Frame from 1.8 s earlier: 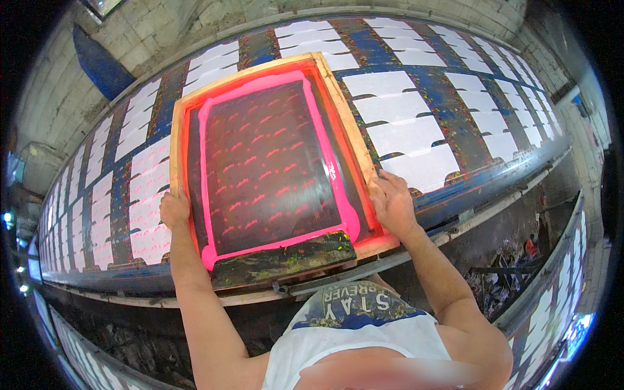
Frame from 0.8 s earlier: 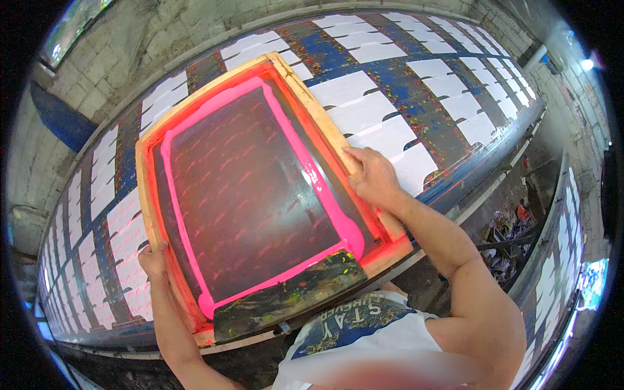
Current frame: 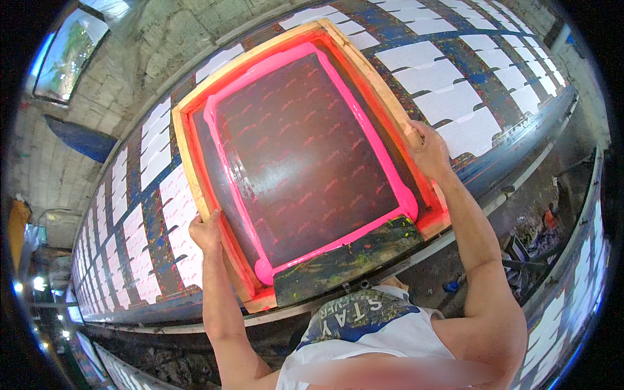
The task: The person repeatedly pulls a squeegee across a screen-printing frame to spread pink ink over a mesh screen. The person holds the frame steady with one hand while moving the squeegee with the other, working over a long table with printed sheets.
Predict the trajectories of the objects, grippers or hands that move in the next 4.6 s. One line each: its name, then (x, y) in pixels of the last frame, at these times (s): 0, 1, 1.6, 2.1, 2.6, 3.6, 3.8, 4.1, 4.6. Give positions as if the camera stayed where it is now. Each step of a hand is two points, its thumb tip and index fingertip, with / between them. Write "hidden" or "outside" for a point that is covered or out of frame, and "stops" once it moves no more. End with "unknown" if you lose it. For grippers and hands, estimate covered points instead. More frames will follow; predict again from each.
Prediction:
wooden screen-printing frame: (300, 161) (317, 160) (307, 164) (307, 169) (303, 165) (309, 170) (313, 167) (313, 161) (309, 158)
dark paint-stained squeegee: (347, 262) (349, 250) (356, 250) (313, 156) (278, 85) (329, 195) (345, 231) (348, 250) (352, 255)
left hand: (215, 211)/(211, 213) (235, 201)/(227, 206) (232, 194)/(226, 197) (228, 201)/(222, 202) (227, 209)/(217, 211) (227, 199)/(215, 198) (230, 197)/(219, 197) (229, 198)/(217, 203) (221, 203)/(212, 218)
right hand: (409, 142)/(409, 121) (380, 253)/(360, 244) (369, 252)/(349, 242) (322, 157)/(304, 150) (280, 86)/(271, 86) (340, 195)/(324, 191) (355, 232)/(339, 225) (345, 269)/(341, 246) (406, 208)/(404, 190)

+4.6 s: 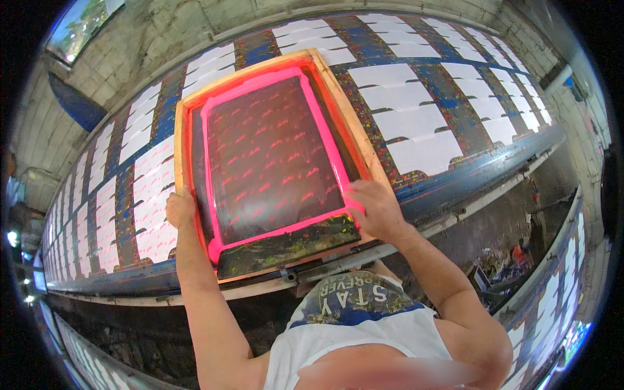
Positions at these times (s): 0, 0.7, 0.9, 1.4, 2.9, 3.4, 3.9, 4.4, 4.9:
wooden screen-printing frame: (273, 158) (271, 160) (272, 156) (327, 126) (400, 126) (401, 120) (402, 124) (394, 125) (391, 124)
dark paint-stained squeegee: (290, 248) (291, 252) (290, 252) (361, 217) (438, 199) (444, 186) (422, 142) (382, 61) (376, 55)
left hand: (186, 186)/(176, 199) (192, 197)/(185, 202) (189, 198)/(183, 202) (217, 167)/(210, 172) (324, 144)/(312, 149) (330, 132)/(315, 132) (326, 136)/(312, 137) (321, 147)/(304, 143) (320, 149)/(305, 143)
right hand: (348, 212)/(347, 194) (371, 158)/(372, 134) (371, 152)/(371, 129) (419, 120)/(418, 107) (468, 198)/(458, 187) (455, 187)/(442, 182) (426, 144)/(414, 137) (377, 67)/(366, 62) (371, 59)/(365, 57)

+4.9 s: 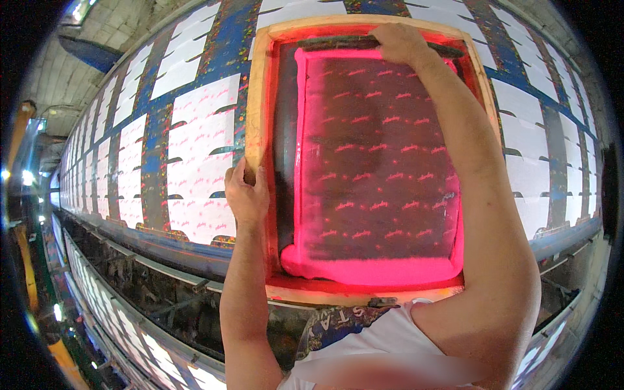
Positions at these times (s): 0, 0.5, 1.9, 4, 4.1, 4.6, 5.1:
wooden screen-printing frame: (372, 151) (379, 155) (390, 156) (527, 166) (528, 167) (511, 157) (522, 169)
dark paint-stained squeegee: (380, 44) (393, 154) (372, 268) (510, 259) (511, 259) (521, 254) (521, 253)
left hand: (259, 169)/(245, 158) (264, 158)/(249, 147) (252, 152)/(234, 163) (439, 161)/(431, 155) (439, 161)/(424, 156) (445, 159)/(425, 156) (458, 159)/(445, 152)
right hand: (381, 45)/(374, 38) (396, 160)/(387, 150) (479, 219)/(494, 197) (557, 207)/(566, 192) (557, 220)/(565, 208) (531, 264)/(529, 254) (528, 257)/(523, 247)

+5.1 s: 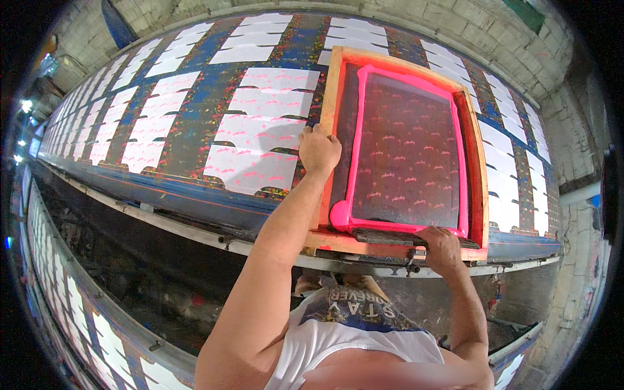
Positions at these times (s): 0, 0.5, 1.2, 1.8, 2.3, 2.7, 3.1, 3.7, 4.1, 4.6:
wooden screen-printing frame: (406, 151) (404, 150) (393, 151) (404, 153) (407, 155) (403, 152) (409, 156) (406, 156) (425, 156) (480, 170)
dark paint-stained squeegee: (415, 239) (414, 160) (411, 75) (415, 141) (408, 229) (405, 238) (391, 240) (394, 250) (408, 246) (469, 248)
left hand: (330, 137)/(319, 132) (327, 137)/(315, 132) (323, 140)/(309, 136) (323, 136)/(311, 133) (329, 135)/(316, 127) (324, 132)/(306, 135) (314, 131)/(294, 136) (306, 144)/(293, 142) (310, 133)/(303, 130) (403, 147)/(399, 142)
right hand: (427, 245)/(417, 232) (422, 167)/(412, 151) (415, 79)/(409, 71) (418, 147)/(413, 136) (414, 237)/(409, 223) (413, 255)/(416, 234) (467, 217)/(477, 200) (471, 205)/(480, 186) (490, 196)/(494, 178) (514, 211)/(520, 194)

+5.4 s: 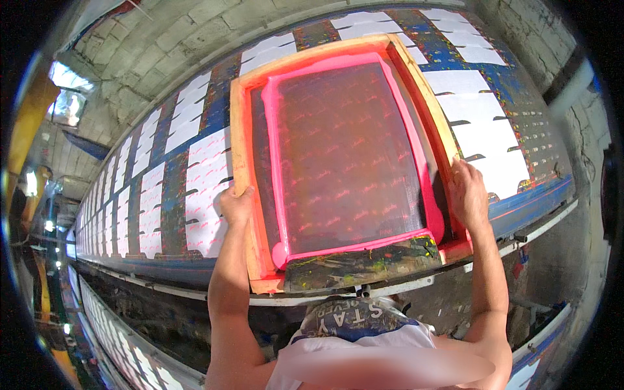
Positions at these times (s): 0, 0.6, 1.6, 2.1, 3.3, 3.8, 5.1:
wooden screen-printing frame: (343, 158) (340, 159) (339, 163) (342, 163) (346, 167) (339, 158) (375, 150)
dark paint-stained squeegee: (363, 265) (362, 252) (339, 135) (322, 79) (360, 254) (361, 261) (393, 255)
left hand: (251, 187)/(245, 185) (260, 180)/(252, 175) (256, 183)/(246, 182) (253, 190)/(242, 189) (258, 178)/(245, 172) (249, 181)/(236, 184) (256, 178)/(252, 175)
right hand: (450, 188)/(452, 161) (373, 262)/(363, 247) (347, 138)/(332, 129) (329, 79)/(320, 75) (354, 267)/(355, 243) (417, 227)/(418, 210) (478, 158)/(475, 134)

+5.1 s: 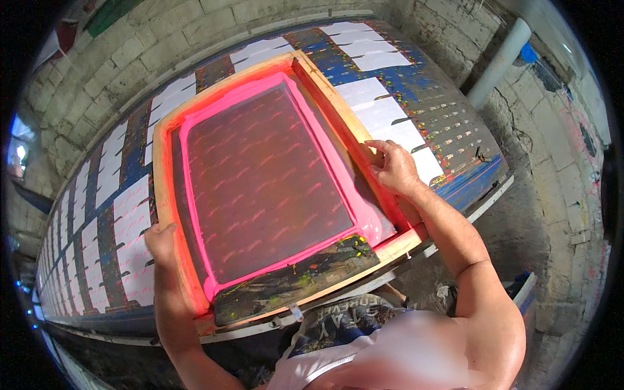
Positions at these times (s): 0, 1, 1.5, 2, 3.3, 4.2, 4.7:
wooden screen-printing frame: (268, 183) (379, 137) (369, 151) (378, 141) stops
dark paint-stained squeegee: (297, 281) (430, 219) (423, 223) (424, 198) (346, 68) (412, 184) (415, 220)
left hand: (173, 225)/(170, 222) (277, 180)/(269, 179) (286, 181)/(276, 184) (302, 170)/(287, 168) (296, 179)/(278, 181) (298, 170)/(282, 174) (300, 174)/(286, 180)
right hand: (376, 168)/(369, 145) (456, 141)/(454, 122) (457, 224)/(445, 208) (436, 217)/(424, 197) (346, 75)/(338, 71) (423, 184)/(410, 179) (446, 195)/(440, 177)

